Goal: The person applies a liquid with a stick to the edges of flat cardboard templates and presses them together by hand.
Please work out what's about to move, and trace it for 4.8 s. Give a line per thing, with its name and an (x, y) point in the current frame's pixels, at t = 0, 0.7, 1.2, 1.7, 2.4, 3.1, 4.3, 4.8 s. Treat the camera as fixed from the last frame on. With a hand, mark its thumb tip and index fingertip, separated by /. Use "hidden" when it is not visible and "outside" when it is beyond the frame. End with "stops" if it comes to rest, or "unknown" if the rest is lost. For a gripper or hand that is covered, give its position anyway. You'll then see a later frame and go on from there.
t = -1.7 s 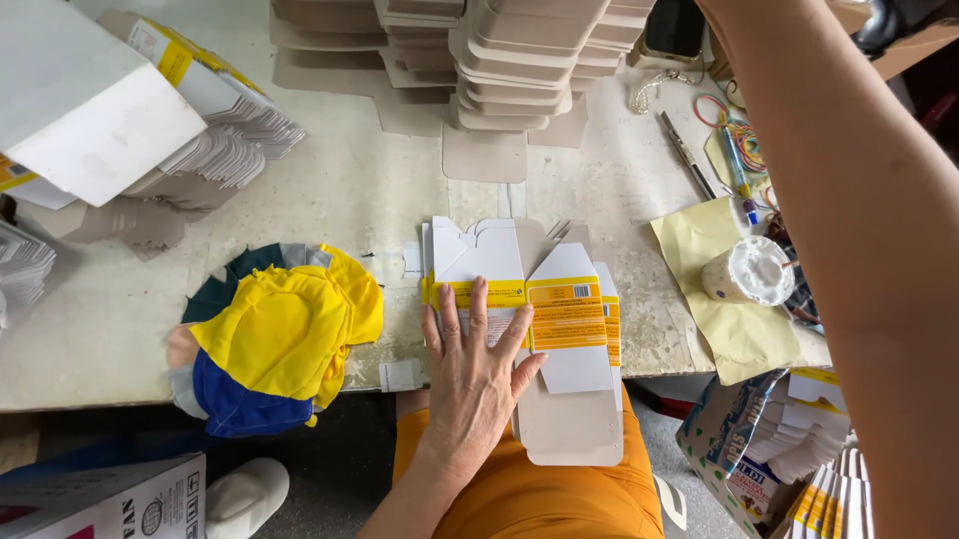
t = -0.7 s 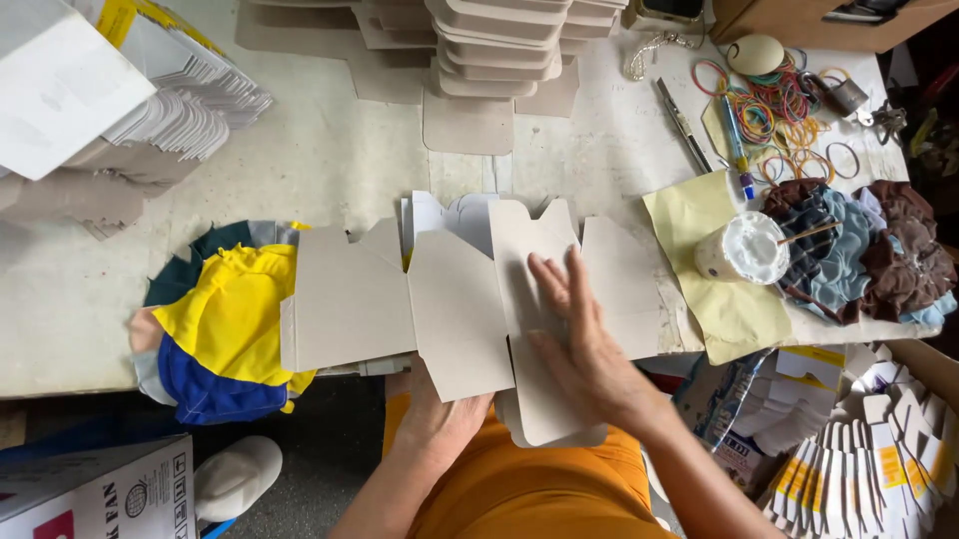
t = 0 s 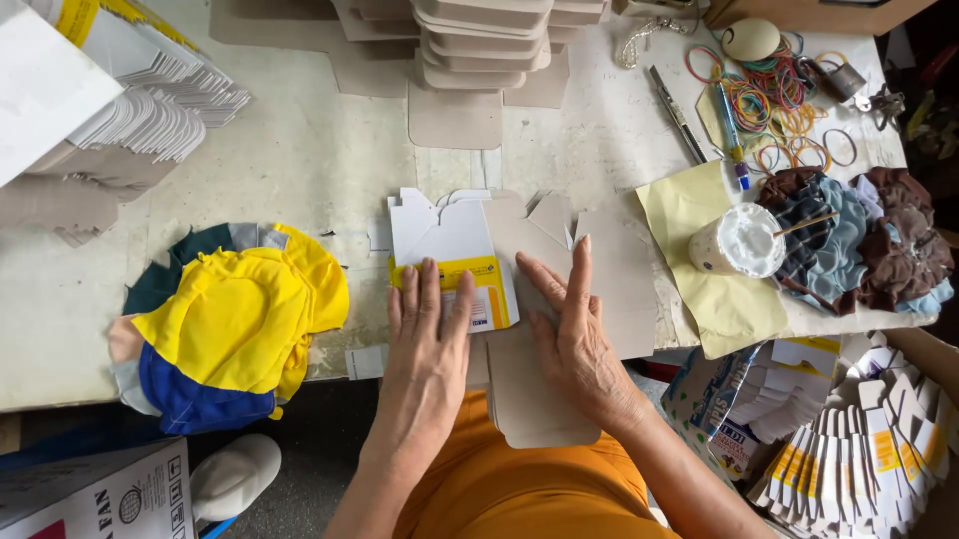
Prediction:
yellow, blue and green cloth bundle: (232, 326) (232, 326) (232, 326) (232, 326) (232, 326) (253, 302) (246, 329) (246, 329)
cardboard box template with yellow print: (517, 299) (512, 298) (509, 299) (513, 297) (505, 302) stops
left hand: (461, 332)/(461, 273) (481, 335)/(468, 280) (484, 336)/(471, 280) (481, 334)/(470, 279) (486, 338)/(469, 283) (314, 302)/(311, 263) (458, 286)/(419, 226) (459, 298)/(457, 246)
right hand: (533, 321)/(580, 243) (540, 303)/(558, 235) (530, 282)/(504, 262) (572, 350)/(542, 330) (553, 305)/(615, 216) (533, 300)/(534, 241) (531, 297)/(573, 228) (531, 293)/(523, 241)

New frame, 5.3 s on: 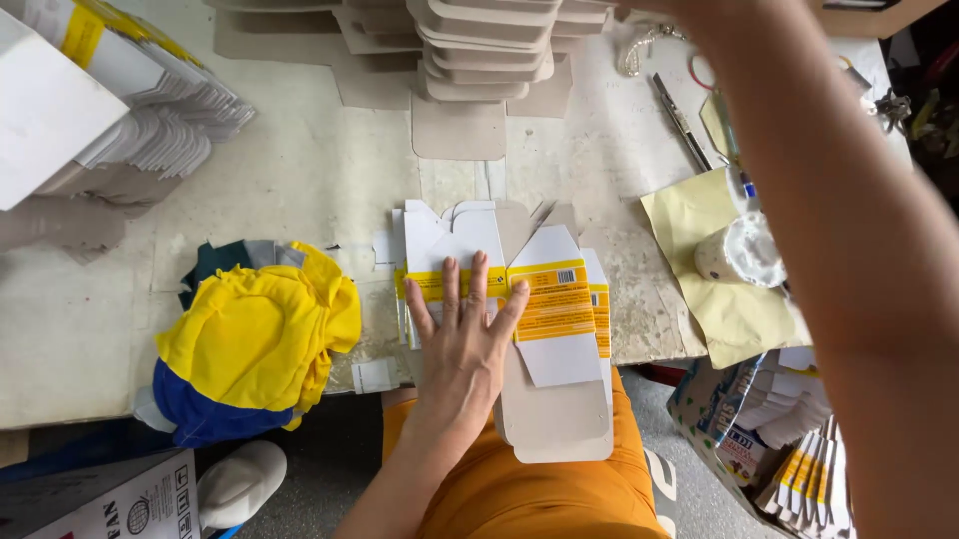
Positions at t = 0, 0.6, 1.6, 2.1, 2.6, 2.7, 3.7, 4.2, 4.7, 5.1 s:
cardboard box template with yellow print: hidden hidden hidden outside outside outside (489, 286) (515, 291) stops
left hand: (496, 323)/(519, 284) (507, 369)/(517, 296) (488, 344)/(509, 292) (497, 345)/(521, 305) (497, 352)/(521, 308) (500, 350)/(522, 309) (416, 333)/(403, 289) (477, 328)/(470, 275) stops
right hand: (544, 62)/outside (554, 326)/(560, 239) (538, 312)/(540, 253) outside unknown

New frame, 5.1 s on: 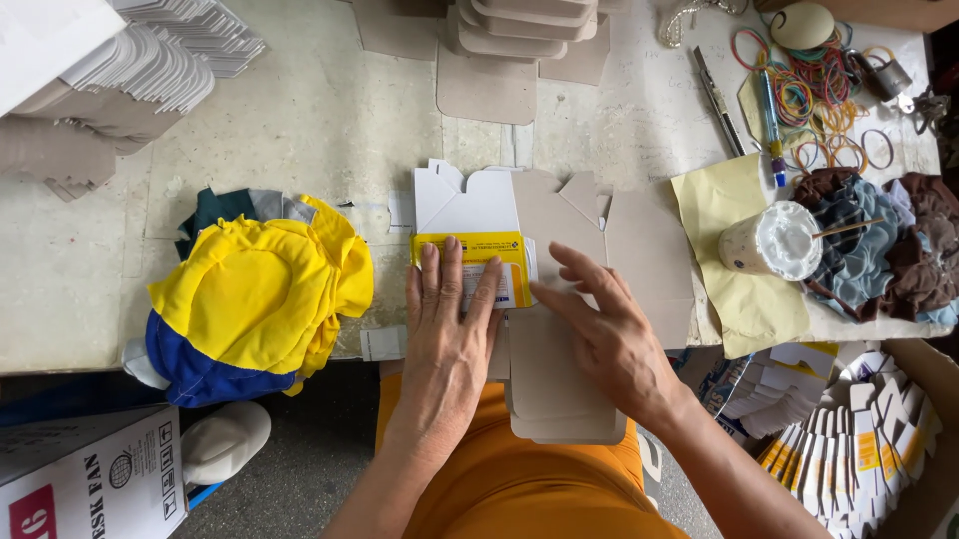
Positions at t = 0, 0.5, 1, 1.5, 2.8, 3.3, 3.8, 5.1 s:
cardboard box template with yellow print: hidden hidden hidden hidden hidden (499, 281) (509, 283) (547, 285)
left hand: (499, 313)/(492, 258) (503, 312)/(494, 257) (500, 314)/(493, 256) (501, 317)/(493, 262) (502, 327)/(528, 278) (487, 338)/(483, 333) (416, 361)/(406, 293) (497, 318)/(496, 258)
right hand: (576, 306)/(537, 277) (579, 311)/(536, 290) (636, 332)/(613, 294) (597, 287)/(694, 190) unknown

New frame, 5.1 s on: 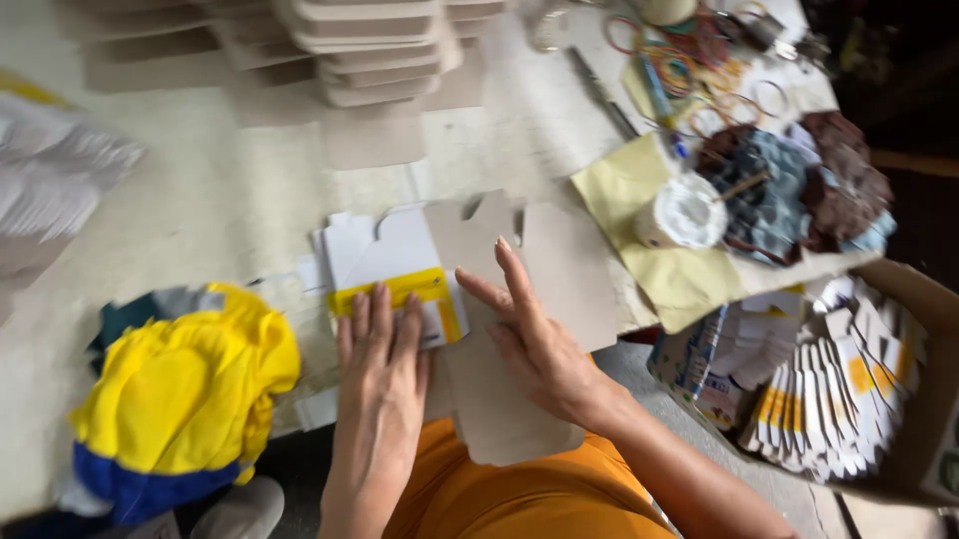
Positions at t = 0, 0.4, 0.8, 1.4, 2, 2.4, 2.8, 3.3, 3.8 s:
yellow, blue and green cloth bundle: (180, 401) (180, 401) (180, 401) (180, 401) (180, 401) (180, 401) (180, 401) (180, 401) (326, 315)
cardboard box template with yellow print: (462, 311) (478, 328) (476, 325) (473, 327) (473, 327) (474, 329) (454, 325) (445, 321) (446, 312)
left hand: (424, 354)/(407, 297) (448, 371)/(426, 316) (445, 366)/(421, 315) (450, 370)/(418, 317) (450, 371)/(416, 317) (447, 370)/(416, 318) (442, 361)/(412, 311) (381, 358)/(365, 308) (367, 314)/(368, 271)
right hand: (502, 329)/(500, 251) (735, 246)/(688, 212) (512, 306)/(492, 269) (492, 303)/(474, 297) (491, 313)/(467, 307) (599, 328)/(592, 289) (541, 312)/(591, 196) (480, 317)/(458, 260) (483, 311)/(477, 242)

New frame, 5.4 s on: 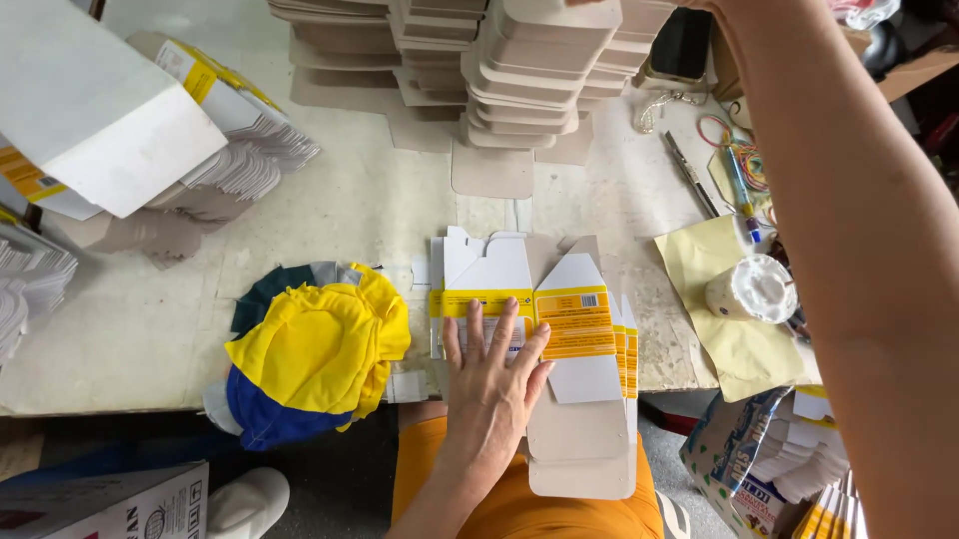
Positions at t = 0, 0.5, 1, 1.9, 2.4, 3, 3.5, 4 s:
cardboard box template with yellow print: hidden hidden hidden (513, 314) (539, 329) stops
left hand: (550, 367)/(541, 329) (551, 370)/(544, 332) (546, 370)/(539, 332) (481, 372)/(491, 363) (490, 348)/(491, 295) (514, 351)/(494, 301) stops

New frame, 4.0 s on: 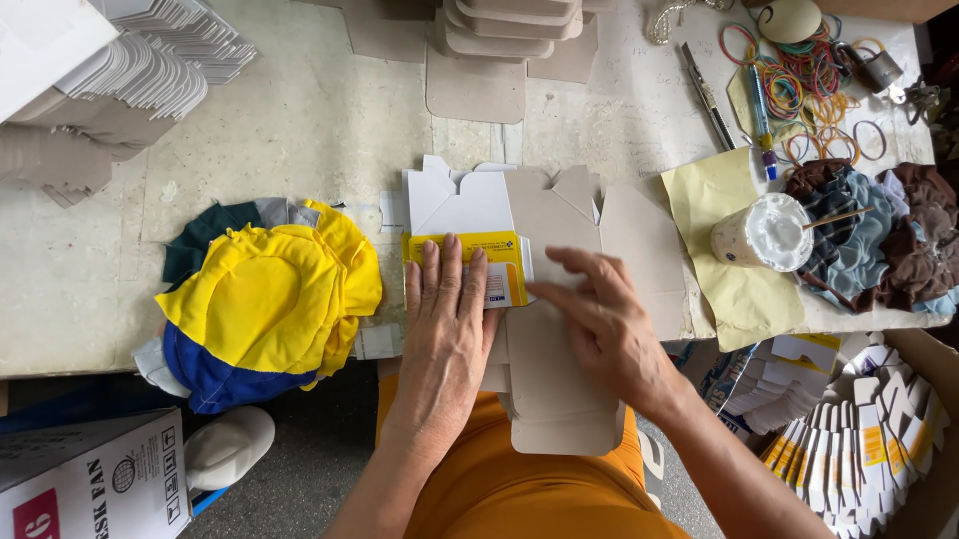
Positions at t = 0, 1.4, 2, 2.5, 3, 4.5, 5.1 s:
cardboard box template with yellow print: hidden hidden outside outside hidden (532, 297) (532, 299)
left hand: (499, 310)/(476, 253) (501, 322)/(525, 278) (505, 334)/(526, 281) (509, 343)/(530, 294) (502, 355)/(525, 304) (499, 332)/(488, 269) (499, 332)/(484, 270)
right hand: (562, 301)/(530, 289) (795, 401)/(798, 365) (922, 305)/(883, 280) outside unknown

